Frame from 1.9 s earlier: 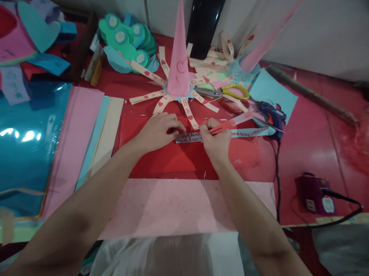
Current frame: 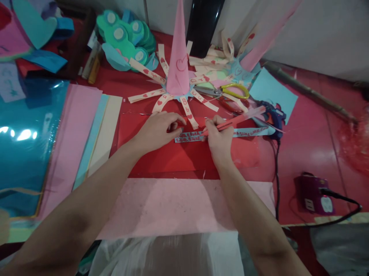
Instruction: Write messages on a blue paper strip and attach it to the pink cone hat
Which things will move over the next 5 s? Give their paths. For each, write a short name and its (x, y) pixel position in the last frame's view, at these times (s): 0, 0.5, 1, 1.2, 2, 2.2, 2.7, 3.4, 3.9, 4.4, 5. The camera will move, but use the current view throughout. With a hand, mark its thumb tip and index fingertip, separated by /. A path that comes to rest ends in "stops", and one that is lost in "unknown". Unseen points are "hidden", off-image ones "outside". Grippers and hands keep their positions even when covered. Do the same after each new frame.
red pen with translucent cap: (233, 121) (232, 122) (232, 126) (235, 126) (239, 128) (242, 130) (224, 129) stops
light blue paper strip with red writing: (195, 136) (195, 137) (195, 134) (195, 132) (196, 132) (197, 132) (189, 134) stops
left hand: (179, 129)/(183, 126) (181, 134)/(178, 134) (175, 132)/(174, 134) (173, 131)/(171, 132) (179, 129)/(181, 128) stops
right hand: (207, 121)/(212, 132) (205, 118)/(210, 132) (204, 118)/(210, 133) (208, 117)/(212, 132) (213, 115)/(214, 132) (217, 114)/(215, 131) (196, 119)/(203, 136) (196, 121)/(203, 136) stops

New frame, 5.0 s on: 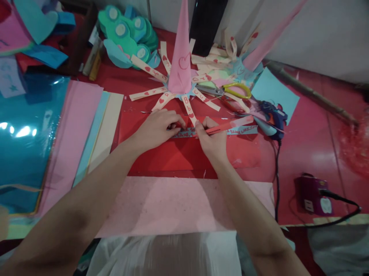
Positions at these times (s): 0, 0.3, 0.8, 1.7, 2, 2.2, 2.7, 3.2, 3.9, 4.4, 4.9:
red pen with translucent cap: (225, 126) (223, 127) (227, 127) (225, 124) (228, 125) (226, 126) (236, 122) (229, 126) (233, 125) stops
right hand: (197, 121)/(205, 135) (198, 124)/(207, 135) (202, 119)/(207, 134) (201, 124)/(210, 134) (202, 120)/(208, 134) (202, 120)/(208, 134) (210, 118)/(216, 131) (204, 120)/(211, 133) (205, 122)/(211, 133) (207, 121)/(211, 133) (208, 122)/(214, 133)

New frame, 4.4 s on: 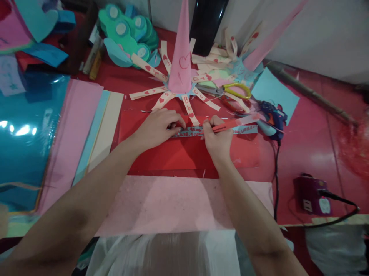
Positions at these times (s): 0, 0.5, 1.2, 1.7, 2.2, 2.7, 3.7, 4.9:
left hand: (179, 128)/(183, 129) (179, 128)/(183, 128) (179, 128)/(183, 129) (179, 128)/(183, 129) (179, 129)/(183, 129) (175, 129)/(181, 128) (182, 126)/(188, 125) (176, 127)/(175, 126)
right hand: (206, 121)/(210, 133) (208, 122)/(214, 133) (209, 122)/(215, 132) (209, 123)/(216, 133) (212, 118)/(217, 130) (211, 117)/(216, 130) (212, 115)/(215, 129) (197, 116)/(204, 132)

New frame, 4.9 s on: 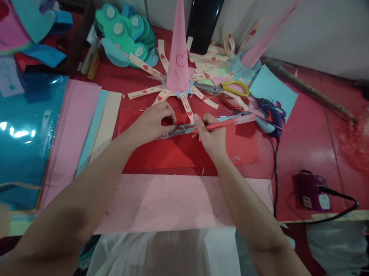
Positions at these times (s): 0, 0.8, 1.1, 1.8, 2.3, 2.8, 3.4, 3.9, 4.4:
red pen with translucent cap: (225, 123) (222, 131) (220, 130) (221, 129) (224, 127) stops
right hand: (195, 114)/(202, 130) (193, 117)/(200, 133) (191, 119)/(201, 132) (193, 122)/(200, 134) (196, 120)/(204, 132) stops

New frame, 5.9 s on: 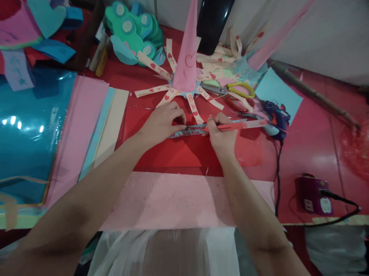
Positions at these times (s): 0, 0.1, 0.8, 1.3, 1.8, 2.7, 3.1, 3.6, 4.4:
right hand: (209, 118)/(217, 130) (208, 119)/(215, 131) (209, 120)/(215, 131) (214, 115)/(219, 128) (209, 113)/(213, 128) (206, 113)/(214, 129) (201, 118)/(210, 131) (203, 118)/(211, 131) (204, 120)/(213, 131)

